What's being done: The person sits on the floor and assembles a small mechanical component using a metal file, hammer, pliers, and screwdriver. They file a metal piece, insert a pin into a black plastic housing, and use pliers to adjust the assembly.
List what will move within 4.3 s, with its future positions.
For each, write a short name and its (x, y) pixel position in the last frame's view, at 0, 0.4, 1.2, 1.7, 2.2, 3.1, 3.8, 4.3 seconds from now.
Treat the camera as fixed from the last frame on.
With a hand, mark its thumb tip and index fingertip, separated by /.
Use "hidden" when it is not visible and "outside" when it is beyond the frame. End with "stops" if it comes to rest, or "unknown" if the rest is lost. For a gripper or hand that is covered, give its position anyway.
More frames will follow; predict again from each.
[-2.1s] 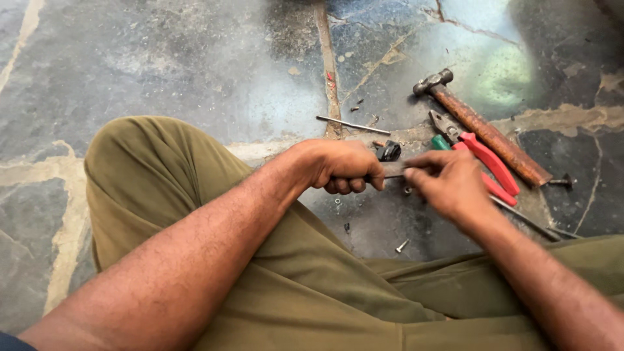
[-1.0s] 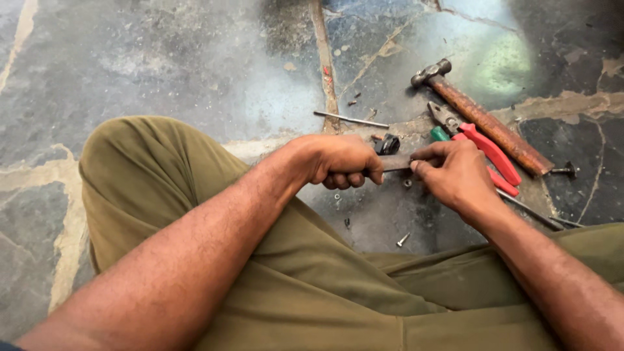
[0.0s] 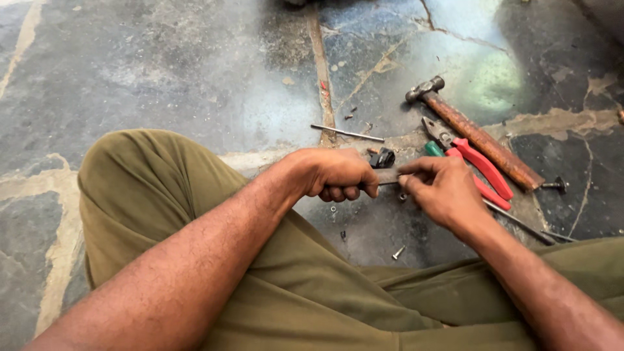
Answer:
small copper metal piece: hidden (413, 175) hidden hidden (396, 179) hidden hidden hidden

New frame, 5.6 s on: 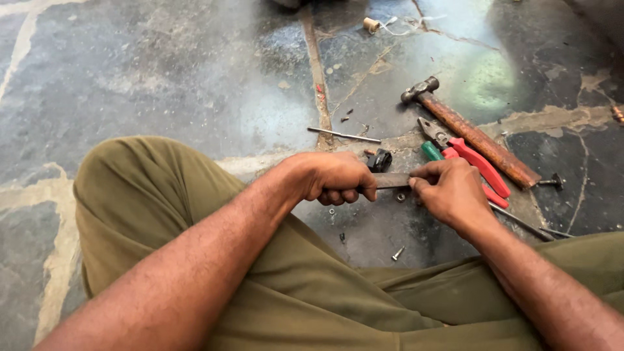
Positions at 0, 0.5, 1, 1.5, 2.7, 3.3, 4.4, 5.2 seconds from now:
flat metal file: (383, 180) (381, 181) (375, 184) (370, 201) (374, 199) (378, 196) (379, 179) (381, 175)
small copper metal piece: (409, 178) (397, 181) (384, 184) (493, 85) (484, 101) (486, 95) (399, 178) (409, 174)
left hand: (372, 195)/(361, 195) (370, 195)/(364, 198) (368, 196)/(357, 194) (353, 232)/(329, 222) (351, 225)/(339, 205) (355, 219)/(341, 202) (375, 192)/(357, 180) (367, 186)/(354, 179)
right hand: (404, 185)/(405, 176) (400, 187)/(402, 178) (394, 187)/(393, 180) (507, 92)/(499, 99) (498, 102)/(490, 99) (484, 107)/(483, 98) (399, 185)/(397, 168) (406, 178)/(410, 173)

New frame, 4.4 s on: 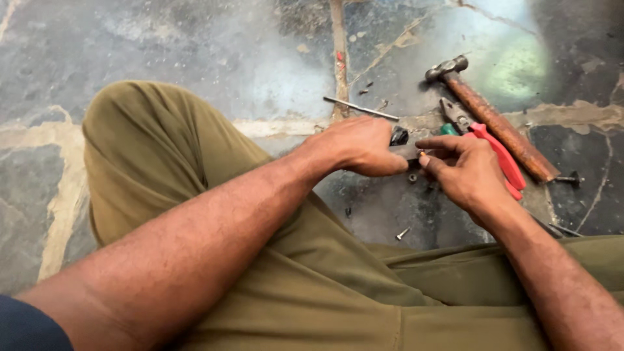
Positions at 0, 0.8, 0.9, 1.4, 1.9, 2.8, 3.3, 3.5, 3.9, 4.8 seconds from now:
flat metal file: (402, 152) (404, 147) (402, 148) (404, 150) (405, 150) (402, 152) (402, 150) (401, 153) (398, 155) (414, 159)
small copper metal piece: (421, 153) (433, 150) hidden hidden hidden hidden hidden hidden (437, 117) (435, 137)
left hand: (396, 165)/(376, 152) (388, 159)/(374, 150) (389, 159)/(376, 151) (385, 161)/(381, 152) (386, 161)/(382, 150) (385, 163)/(381, 153) (385, 164)/(382, 154) (385, 162)/(377, 153) (381, 169)/(375, 160) (393, 184)/(384, 167)
right hand: (421, 160)/(420, 143) (429, 154)/(433, 149) (428, 155)/(431, 148) (427, 160)/(430, 156) (424, 157)/(427, 154) (424, 160)/(428, 156) (428, 162)/(433, 157) (429, 159)/(434, 153) (440, 128)/(435, 125) outside

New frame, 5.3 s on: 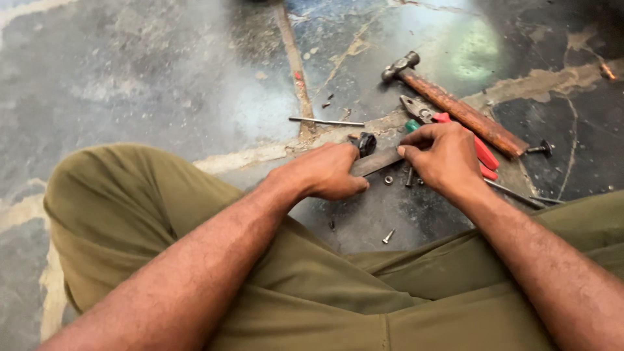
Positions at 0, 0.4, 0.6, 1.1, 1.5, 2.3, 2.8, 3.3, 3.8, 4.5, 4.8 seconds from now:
small copper metal piece: (400, 148) (399, 151) (398, 152) (396, 151) (390, 157) (389, 151) (380, 156) (381, 158) (387, 156) stops
left hand: (359, 183)/(349, 171) (351, 173)/(346, 163) (358, 172)/(368, 150) (361, 177)/(370, 150) (361, 178)/(371, 148) (361, 177)/(370, 150) (360, 177)/(369, 148) (360, 178)/(369, 151) (360, 178)/(368, 146) (357, 176)/(365, 159) (358, 177)/(367, 150)
right hand: (403, 149)/(408, 141) (403, 155)/(406, 149) (399, 156)/(401, 151) (398, 157)/(401, 150) (397, 159)/(400, 154) (391, 157)/(394, 152) (384, 159)/(387, 153) (388, 160)/(392, 152) (386, 160)/(390, 153) (388, 156)/(390, 152) (390, 156)/(392, 153)

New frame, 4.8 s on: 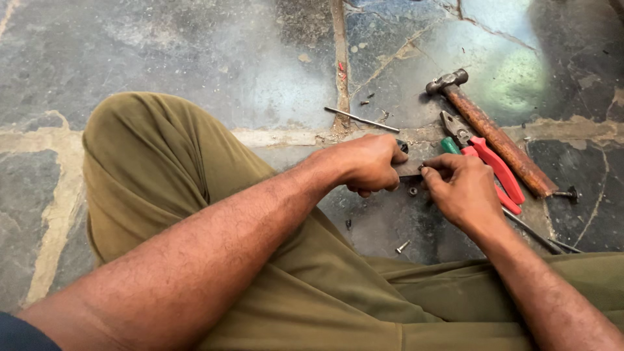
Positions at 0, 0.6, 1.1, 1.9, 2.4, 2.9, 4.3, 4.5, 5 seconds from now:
small copper metal piece: (422, 168) (422, 166) (424, 165) (416, 168) (418, 168) (420, 171) (425, 169) (411, 170) (446, 147)
right hand: (425, 170)/(426, 167) (420, 170)/(420, 168) (421, 169)/(424, 163) (417, 171)/(421, 165) (419, 173)/(423, 166) (418, 174)/(421, 167) (417, 172)/(421, 166) (421, 172)/(423, 167) (447, 151)/(443, 146)

